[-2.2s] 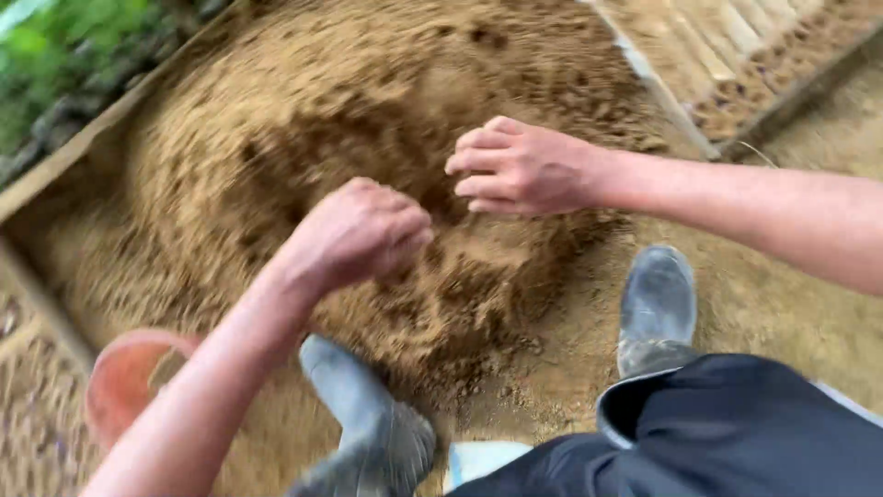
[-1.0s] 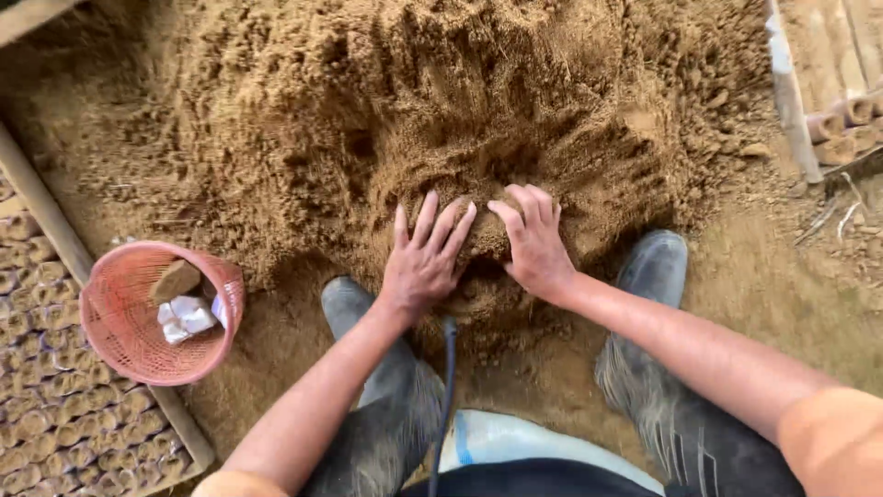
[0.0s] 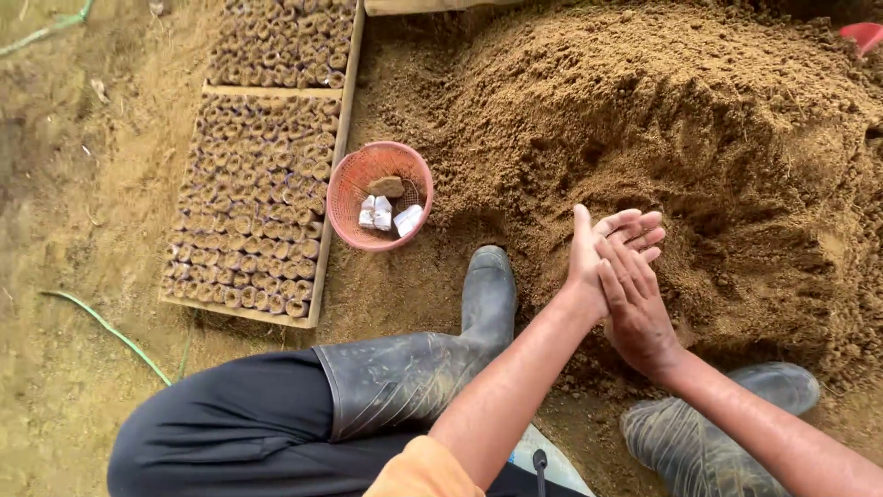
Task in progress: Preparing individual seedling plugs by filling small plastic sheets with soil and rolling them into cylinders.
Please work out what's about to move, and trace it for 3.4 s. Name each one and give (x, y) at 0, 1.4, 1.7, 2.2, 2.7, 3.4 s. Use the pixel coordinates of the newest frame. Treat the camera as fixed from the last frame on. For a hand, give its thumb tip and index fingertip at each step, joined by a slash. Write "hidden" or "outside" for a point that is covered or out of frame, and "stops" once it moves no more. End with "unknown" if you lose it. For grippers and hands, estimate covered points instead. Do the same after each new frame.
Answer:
left hand: (578, 204)/(637, 213) (406, 232)/(410, 212) (409, 229)/(400, 201) (409, 227)/(409, 223) (403, 225)/(404, 223) (411, 226)/(408, 226)
right hand: (618, 294)/(597, 260) (615, 316)/(604, 273) stops

